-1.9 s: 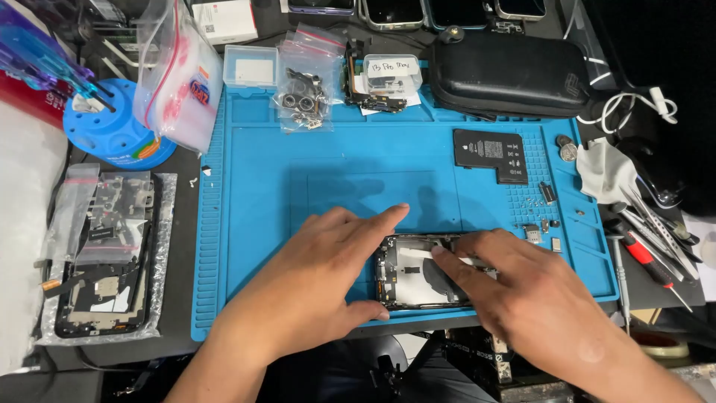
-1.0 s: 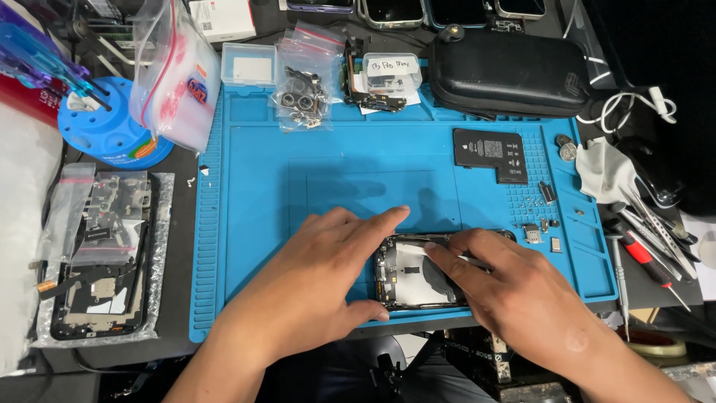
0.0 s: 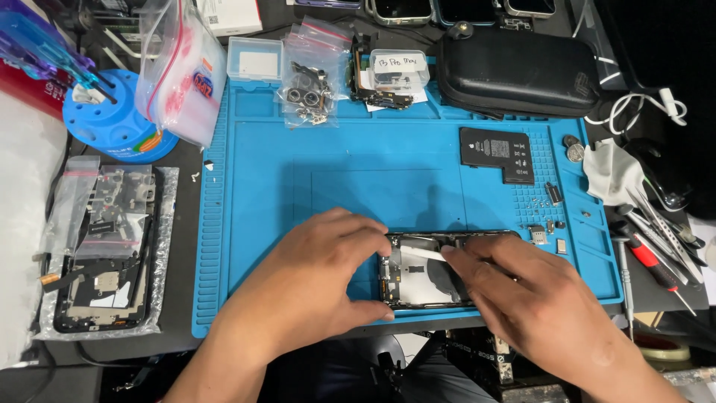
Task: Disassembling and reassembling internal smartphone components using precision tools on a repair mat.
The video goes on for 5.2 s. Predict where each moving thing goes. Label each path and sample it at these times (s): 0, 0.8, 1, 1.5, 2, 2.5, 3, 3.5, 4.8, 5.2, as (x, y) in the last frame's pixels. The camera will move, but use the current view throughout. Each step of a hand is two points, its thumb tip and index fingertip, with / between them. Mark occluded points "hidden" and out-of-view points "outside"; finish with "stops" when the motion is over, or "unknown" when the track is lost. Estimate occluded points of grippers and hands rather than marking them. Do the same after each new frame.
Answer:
white stylus: (439, 256) (442, 262) (442, 263) (447, 263) (432, 263) (433, 266) (432, 267) (448, 277) (470, 294) (477, 293)
left hand: (383, 318)/(385, 256) (391, 320)/(394, 262) (391, 321)/(397, 256) (391, 321)/(398, 252) (381, 256)/(390, 250) (369, 253)/(375, 269) (389, 252)/(382, 264) (402, 334)/(414, 237) (391, 321)/(418, 236) (391, 316)/(421, 237)
right hand: (469, 275)/(448, 255) (455, 269)/(427, 255) (454, 274)/(424, 255) (452, 277)/(425, 256) (442, 273)/(409, 256) (436, 276)/(412, 262) (432, 276)/(413, 264) (487, 296)/(458, 272) (467, 299)/(429, 277) (469, 296)/(435, 277)

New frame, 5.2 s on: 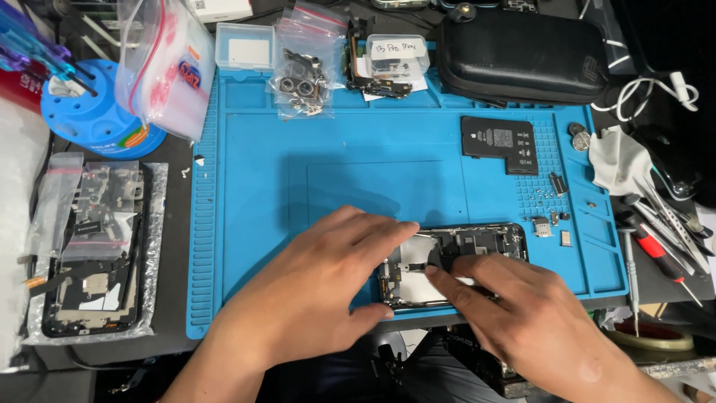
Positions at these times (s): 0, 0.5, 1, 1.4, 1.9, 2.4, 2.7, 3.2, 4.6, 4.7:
open phone housing: (452, 264) (459, 262) (460, 260) (465, 267) (432, 208) (431, 196) (439, 169) (391, 184) (429, 185) (429, 185)
silver precision screwdriver: (632, 280) (632, 280) (632, 280) (632, 280) (632, 280) (630, 265) (640, 256) (659, 240) (455, 230) (455, 230)
white stylus: (472, 285) (687, 241) (645, 251) (650, 260) (644, 267) stops
left hand: (384, 310)/(414, 229) (413, 313)/(439, 222) (456, 256)/(444, 217) (432, 220)/(418, 224) (394, 193)/(405, 194) (390, 190)/(397, 192) (385, 175)/(398, 167) (345, 212)/(354, 200) (381, 231)/(388, 213) (380, 230)/(391, 211)
right hand: (465, 289)/(429, 270) (703, 264)/(710, 250) (654, 274)/(646, 270) (644, 285)/(642, 278) (635, 289)/(633, 267) (635, 288)/(638, 270) (652, 284)/(652, 265) (657, 269)/(656, 235) (452, 249)/(468, 198) (452, 247)/(469, 197)

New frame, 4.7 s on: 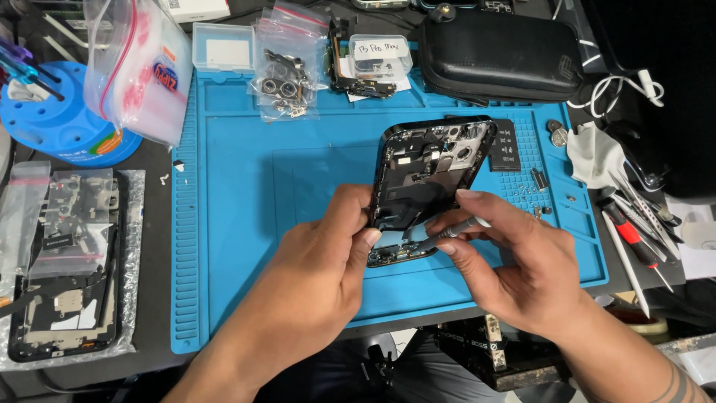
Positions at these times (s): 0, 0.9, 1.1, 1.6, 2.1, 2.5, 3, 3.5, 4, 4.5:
silver precision screwdriver: (450, 232) (445, 234) (442, 236) (444, 234) (443, 233) (446, 240) (449, 235) (445, 237) (455, 237) (434, 246)
right hand: (447, 249)/(463, 198) (429, 248)/(453, 204) (426, 255)/(451, 205) (443, 244)/(453, 199) (447, 243)/(454, 195) (444, 252)/(459, 208) (449, 246)/(454, 202) (443, 250)/(452, 201) (442, 252)/(466, 199) (426, 264)/(443, 215)

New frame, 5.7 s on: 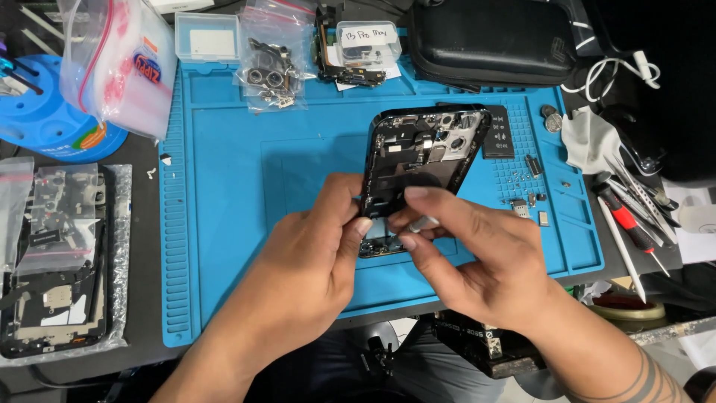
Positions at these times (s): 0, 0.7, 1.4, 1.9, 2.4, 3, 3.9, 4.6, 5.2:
right hand: (412, 241)/(419, 192) (402, 240)/(422, 185) (398, 241)/(410, 193) (410, 235)/(424, 188) (395, 240)/(415, 189) (391, 248)/(414, 190) (393, 248)/(414, 189) (407, 238)/(416, 188) (404, 240)/(417, 191)

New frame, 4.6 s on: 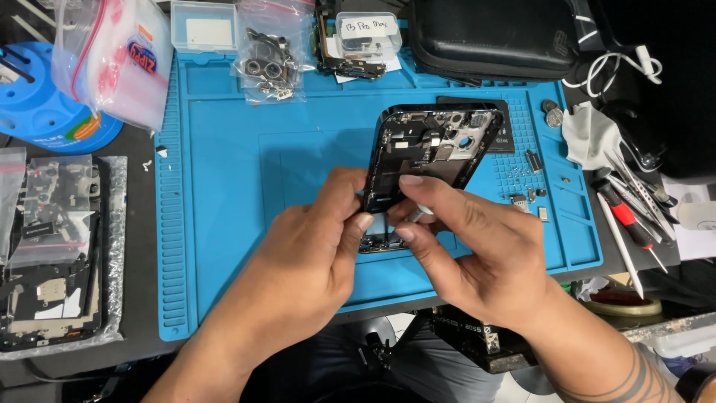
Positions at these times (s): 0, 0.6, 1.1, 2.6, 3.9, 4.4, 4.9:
open phone housing: (423, 176) (423, 176) (423, 175) (389, 180) (400, 182) stops
silver precision screwdriver: (413, 217) (414, 220) (420, 217) (600, 231) (607, 257) stops
metal tweezers: hidden hidden hidden hidden (625, 192) (634, 189) (693, 200)
left hand: (370, 218)/(384, 191) (367, 220)/(384, 195) (369, 219)/(386, 189) (353, 223)/(352, 192) (361, 220)/(365, 196) stops
right hand: (408, 232)/(417, 181) (405, 233)/(418, 183) (412, 232)/(425, 182) (608, 240)/(617, 230) (653, 186)/(645, 178) (652, 203)/(652, 186) (688, 206)/(696, 181)

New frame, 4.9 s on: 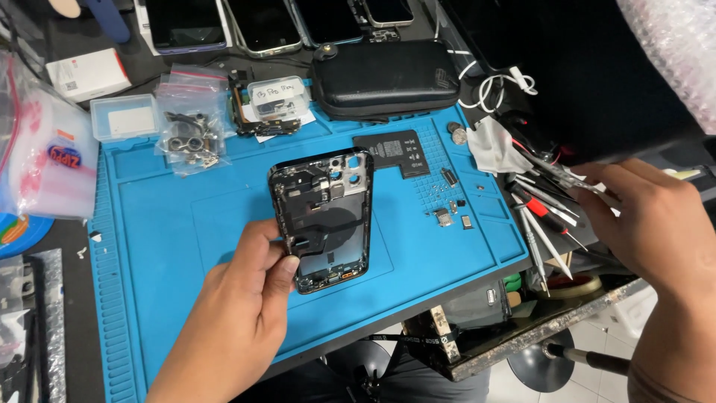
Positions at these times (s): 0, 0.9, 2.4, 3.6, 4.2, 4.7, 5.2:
open phone housing: (323, 221) (317, 210) (313, 204) (316, 212) stops
metal tweezers: (582, 185) (596, 150) (418, 304) (411, 309) stops
light gray cleaning cloth: (494, 147) (515, 169) (476, 178) stops
right hand: (579, 190)/(578, 169) (594, 142)/(602, 137) (377, 303)/(378, 290) (369, 301)/(371, 290) stops

